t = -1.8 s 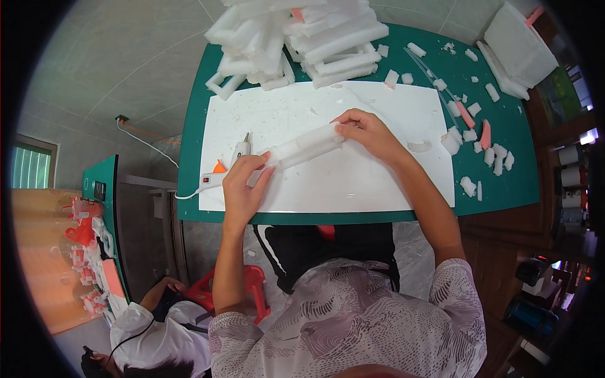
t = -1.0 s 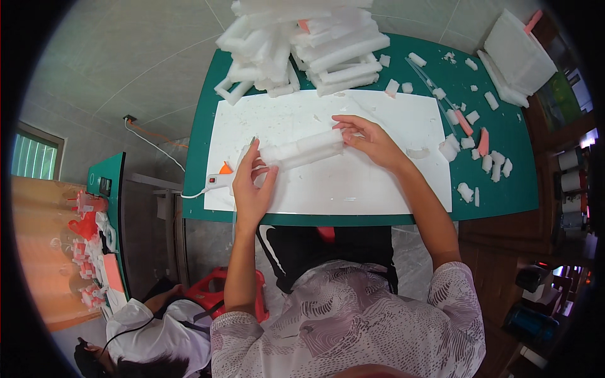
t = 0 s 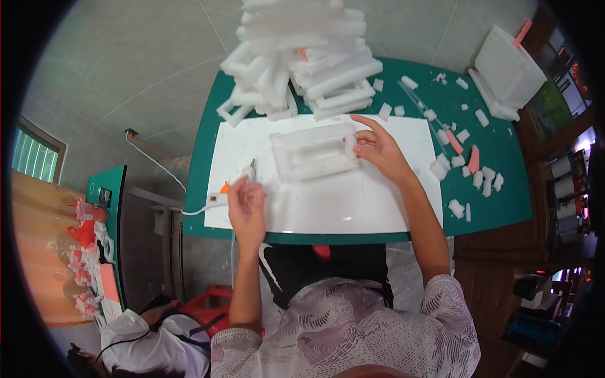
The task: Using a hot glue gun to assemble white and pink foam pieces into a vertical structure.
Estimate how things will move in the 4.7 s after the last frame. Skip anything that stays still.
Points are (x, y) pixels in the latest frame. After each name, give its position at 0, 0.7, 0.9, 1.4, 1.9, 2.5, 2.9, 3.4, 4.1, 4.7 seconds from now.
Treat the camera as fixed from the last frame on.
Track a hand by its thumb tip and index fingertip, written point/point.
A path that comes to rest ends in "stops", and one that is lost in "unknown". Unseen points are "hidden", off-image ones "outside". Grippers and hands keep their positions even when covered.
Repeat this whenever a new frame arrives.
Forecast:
white rectangular foam frame: (315, 151) outside stops
small white foam chunk: (457, 208) (457, 208) (457, 208) (457, 208) (449, 206) (458, 197) (448, 192) (470, 189) (468, 207) (469, 202)
left hand: (261, 192)/(246, 174) (305, 207)/(300, 194) (302, 207)/(298, 194) (299, 207)/(296, 195) (291, 208)/(288, 197) (281, 208)/(276, 197) (275, 210)/(269, 199) (281, 212)/(276, 201) (292, 217)/(292, 206) (297, 220)/(299, 210)
right hand: (352, 151)/(348, 120) outside outside (447, 53)/(447, 36) (450, 213)/(457, 201) (451, 203)/(460, 190) (445, 198)/(450, 189) (470, 203)/(471, 195) (471, 222)/(465, 211) (468, 220)/(465, 206)

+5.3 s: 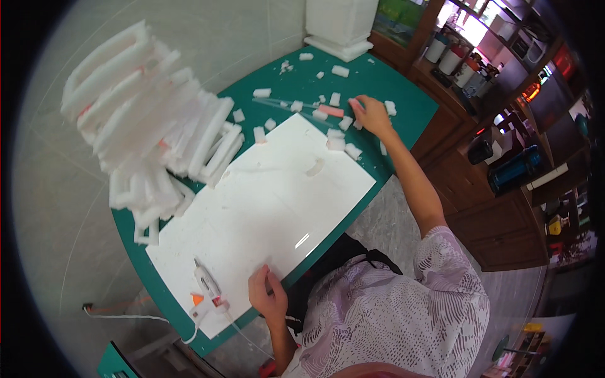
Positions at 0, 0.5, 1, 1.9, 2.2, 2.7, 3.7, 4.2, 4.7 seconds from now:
wide pink foam piece: (356, 105) (346, 97) (333, 123) (289, 214) (287, 227) (277, 251) (286, 261) (287, 255) (289, 252)
left hand: (269, 273)/(265, 266) (262, 275)/(259, 269) (259, 274)/(256, 268) (302, 239)/(282, 223) (298, 242)/(278, 228) (282, 248)/(270, 239) (288, 259)/(281, 251) (290, 253)/(280, 246) (295, 249)/(285, 243)
right hand: (354, 106)/(354, 97) (344, 100)/(344, 97) (342, 101)/(342, 100) (293, 213)/(283, 184) (289, 227)/(277, 201) (279, 238)/(273, 235) (296, 253)/(290, 248) (295, 244)/(287, 240) (301, 242)/(293, 235)

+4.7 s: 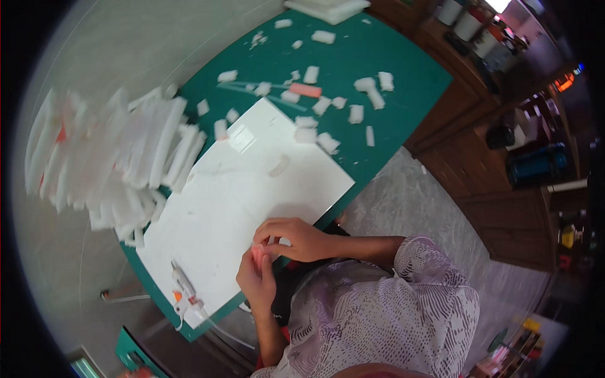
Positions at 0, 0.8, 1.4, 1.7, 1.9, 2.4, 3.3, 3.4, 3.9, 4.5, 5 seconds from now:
wide pink foam piece: (258, 255) (247, 261) (257, 244) (250, 245) (248, 240) (239, 257) (244, 249) (241, 257) (245, 252) (238, 256) (239, 258)
smartphone: (483, 74) hidden hidden hidden hidden (492, 79) (503, 74) (483, 73) (488, 68) (495, 72) (500, 70)
left hand: (265, 252)/(256, 243) (250, 256)/(242, 251) (256, 245)/(245, 241) (255, 245)/(241, 242) (252, 241)/(240, 238) (241, 253)/(232, 247) (243, 252)/(233, 244) (244, 252)/(233, 245) (247, 250)/(237, 243) (242, 253)/(232, 244) (241, 254)/(232, 246)
right hand: (268, 247)/(260, 240) (472, 75)/(475, 72) (463, 66)/(465, 60) (439, 75)/(438, 72) (459, 71)/(457, 70) (503, 64)/(502, 66) (489, 80)/(492, 72) (486, 82)/(486, 73) (489, 81)/(494, 72) (482, 84)/(503, 77) (487, 80)/(508, 75)

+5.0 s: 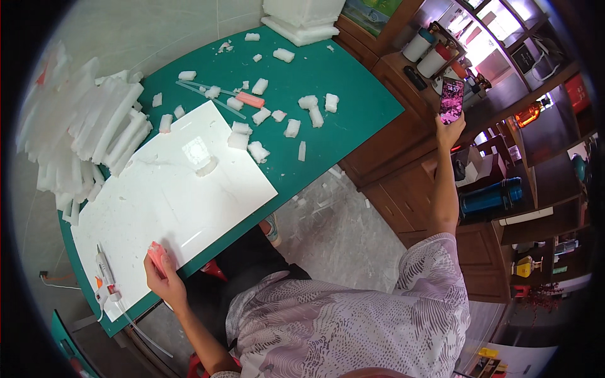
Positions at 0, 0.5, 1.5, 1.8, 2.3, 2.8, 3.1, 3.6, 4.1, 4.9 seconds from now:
wide pink foam piece: (158, 258) (157, 258) (160, 258) (158, 257) (162, 256) (163, 258) (167, 252) (164, 247) (172, 258) (183, 244)
left hand: (160, 254)/(153, 244) (160, 253)/(154, 244) (161, 253)/(154, 244) (161, 253)/(153, 244) (164, 252)/(156, 243) (164, 254)/(156, 245) (169, 253)/(160, 245) (168, 246)/(158, 237) (183, 259)/(174, 248) (184, 249)/(176, 237)
right hand: (437, 112)/(461, 108) (436, 112)/(461, 107) (437, 116)/(465, 108) (435, 120)/(464, 113) (439, 124)/(458, 110) (443, 121)/(443, 114) (451, 109)/(454, 101) (378, 112)/(381, 93) (178, 263)/(166, 250) (185, 241)/(184, 236)

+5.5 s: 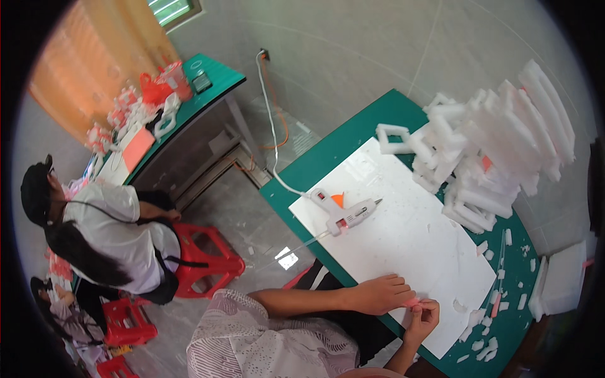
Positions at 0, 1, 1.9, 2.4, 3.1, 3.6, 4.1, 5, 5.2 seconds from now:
wide pink foam piece: (413, 303) (411, 303) (411, 303) (401, 301) (393, 294) (379, 288) (375, 293) (360, 285) (364, 285)
bunch of white foam frames: (515, 132) (515, 132) (515, 132) (515, 132) (515, 132) (515, 132) (515, 132) (435, 226) (446, 222)
left hand: (401, 304)/(406, 298) (403, 305)/(404, 297) (402, 306)/(405, 297) (397, 302)/(405, 296) (389, 296)/(402, 286) (381, 293)/(389, 281) (373, 297)/(383, 285) (362, 292)/(369, 279) (362, 292)/(371, 279)
right hand: (415, 302)/(418, 305) (415, 301)/(417, 302) (416, 303)/(415, 302) (405, 301)/(407, 298) (403, 297)/(411, 287) (429, 307)/(437, 283) (418, 304)/(436, 286) (453, 239)/(458, 222) (462, 237)/(471, 225)

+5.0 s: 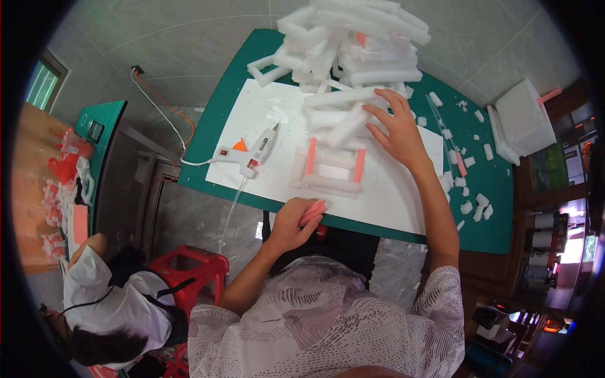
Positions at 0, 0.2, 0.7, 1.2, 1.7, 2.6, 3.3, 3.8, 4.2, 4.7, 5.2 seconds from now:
wide pink foam piece: (313, 212) (316, 210) (314, 212) (312, 217) (316, 217) (316, 223) (314, 216) (304, 217) stops
bunch of white foam frames: (344, 121) (352, 111) (350, 114) (343, 117) (354, 110) (327, 170) (334, 158) (332, 164) (334, 164) (336, 165) (407, 67)
left hand: (318, 216)/(316, 202) (319, 216)/(318, 201) (317, 216)/(317, 202) (315, 221)/(315, 206) (318, 222)/(320, 206) (316, 228)/(317, 210) (316, 223)/(321, 205) (307, 224)/(310, 208) (309, 226)/(311, 210) unknown
right hand: (374, 124)/(368, 106) (381, 118)/(382, 103) (367, 128)/(365, 105) (358, 119)/(349, 101) (378, 111)/(370, 88) (346, 181)/(336, 147) (346, 155)/(338, 120) (349, 185)/(346, 153) (332, 196)/(325, 168) (333, 189)/(323, 175) (401, 115)/(391, 76)

